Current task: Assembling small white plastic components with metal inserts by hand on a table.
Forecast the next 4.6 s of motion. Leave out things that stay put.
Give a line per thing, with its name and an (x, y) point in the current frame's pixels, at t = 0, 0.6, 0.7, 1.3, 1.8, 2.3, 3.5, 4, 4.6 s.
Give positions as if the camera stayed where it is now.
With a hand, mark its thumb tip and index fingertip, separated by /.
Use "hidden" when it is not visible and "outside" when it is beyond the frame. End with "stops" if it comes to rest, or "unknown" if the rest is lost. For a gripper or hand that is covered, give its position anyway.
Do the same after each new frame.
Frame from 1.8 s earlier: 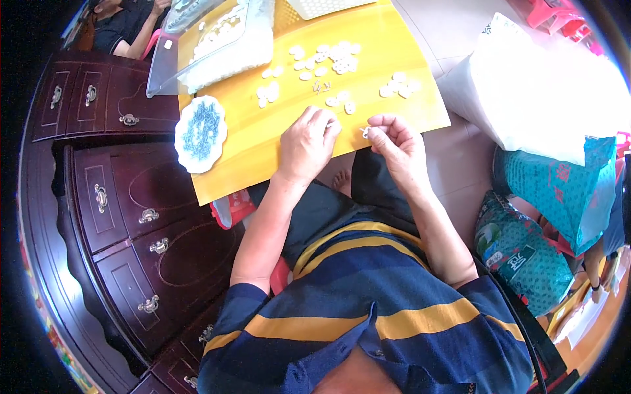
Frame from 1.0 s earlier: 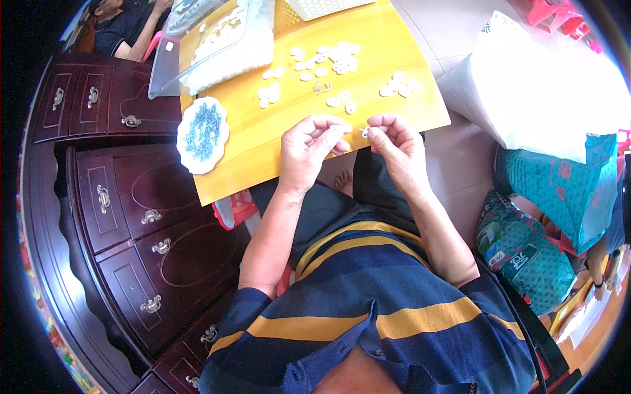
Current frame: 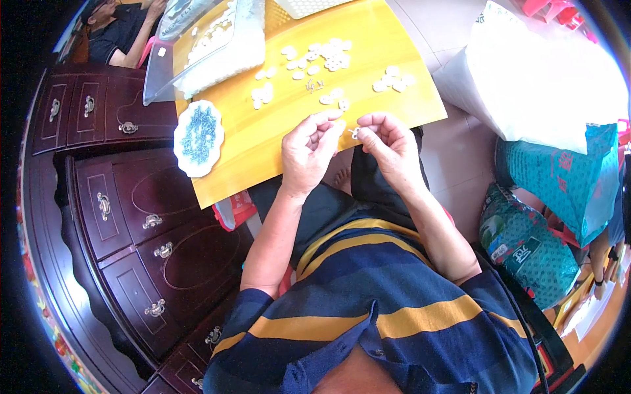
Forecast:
white oval two-hole housing: (338, 124) (336, 127) (337, 126) (343, 129) (346, 130) (351, 131) (354, 137) (354, 137) (367, 134)
left hand: (339, 128)/(339, 116) (334, 128)/(336, 124) (334, 127)/(336, 123) (344, 135)/(343, 122) (345, 137)/(346, 123) (354, 139)/(351, 124) (355, 141)/(357, 122) (356, 142)/(355, 128) (372, 142)/(371, 123)
right hand: (360, 132)/(359, 122) (364, 131)/(362, 121) (363, 131)/(361, 121) (360, 133)/(359, 124) (358, 133)/(357, 125) (360, 134)/(359, 125) (362, 133)/(354, 136) (364, 136)/(357, 137) (377, 129)/(369, 129)

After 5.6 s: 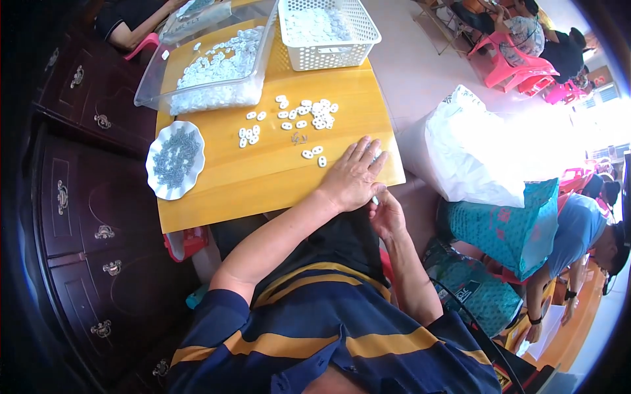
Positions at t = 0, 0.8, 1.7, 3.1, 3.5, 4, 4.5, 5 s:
bunch of assembled white cord locks: (376, 195) hidden (358, 7) hidden hidden hidden hidden hidden
left hand: (382, 183)/(384, 152) (379, 236)/(386, 220) (335, 241)/(333, 236) (304, 191)/(304, 186) (303, 149)/(303, 142) (304, 142)/(299, 143) (289, 175)/(290, 176) (300, 181)/(301, 177)
right hand: (381, 190)/(375, 189) (376, 206)/(370, 206) outside (342, 143)/(341, 135) (335, 147)/(337, 141) (336, 147)/(338, 142) (346, 144)/(347, 142) (351, 144)/(355, 144)

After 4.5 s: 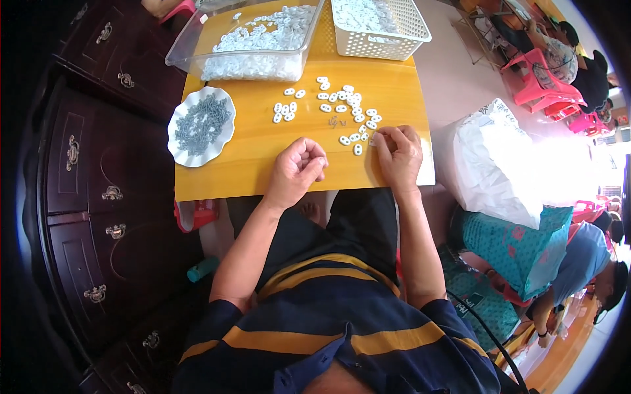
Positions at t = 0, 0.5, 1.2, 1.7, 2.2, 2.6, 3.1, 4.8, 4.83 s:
small white plastic slider: hidden hidden (382, 176) (376, 178) (369, 179) (370, 182) (368, 183) (383, 176) (383, 176)
left hand: (322, 159)/(324, 159) (332, 166)/(334, 162) (355, 176)/(356, 170) (363, 178)/(365, 178) (363, 181)/(367, 177) (364, 182)/(368, 177) (363, 182)/(365, 174) (351, 155)/(349, 153) (351, 156)/(349, 156)
right hand: (382, 136)/(384, 134) (387, 137)/(391, 137) (385, 176)/(383, 172) (382, 182)/(381, 180) (374, 184)/(371, 173) (375, 183)/(372, 178) (373, 182)/(371, 178) (389, 177)/(386, 173) (389, 177)/(386, 173)

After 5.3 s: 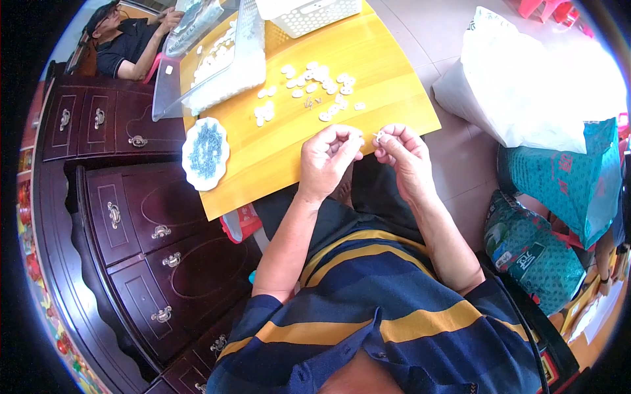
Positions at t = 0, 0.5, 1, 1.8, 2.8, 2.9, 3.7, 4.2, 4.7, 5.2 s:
white oval two-hole housing: (356, 137) (356, 134) (352, 133) (345, 137) (358, 140) (359, 140) (365, 144) stops
left hand: (356, 140)/(359, 136) (356, 137)/(360, 129) (353, 137)/(357, 129) (342, 140)/(345, 129) (357, 144)/(356, 136) (357, 144)/(357, 136) (365, 150)/(361, 122) (369, 151)/(371, 132) (371, 150)/(372, 138) (379, 150)/(376, 132)
right hand: (385, 136)/(382, 132) (386, 135)/(383, 133) (384, 137)/(381, 133) (382, 137)/(379, 134) (372, 145)/(372, 138) (373, 145)/(372, 138) (372, 144)/(366, 144) (381, 140)/(373, 141) (377, 142)/(370, 144) (381, 141)/(375, 145)

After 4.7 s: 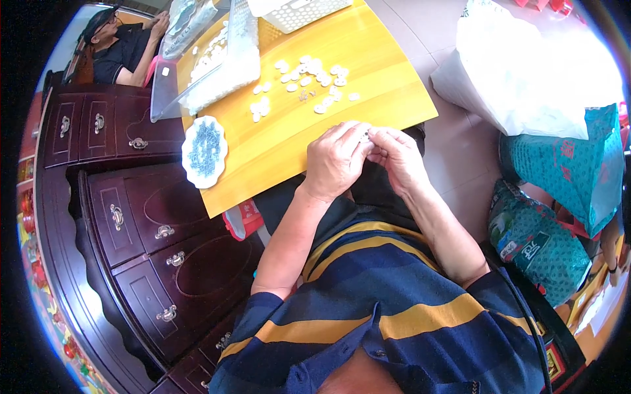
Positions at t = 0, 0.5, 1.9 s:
white oval two-hole housing: (365, 137) (364, 137) (370, 85)
small white plastic slider: (354, 97) (354, 97) (368, 145)
left hand: (367, 141)/(367, 129) (375, 140)/(372, 122) (355, 151)/(358, 143)

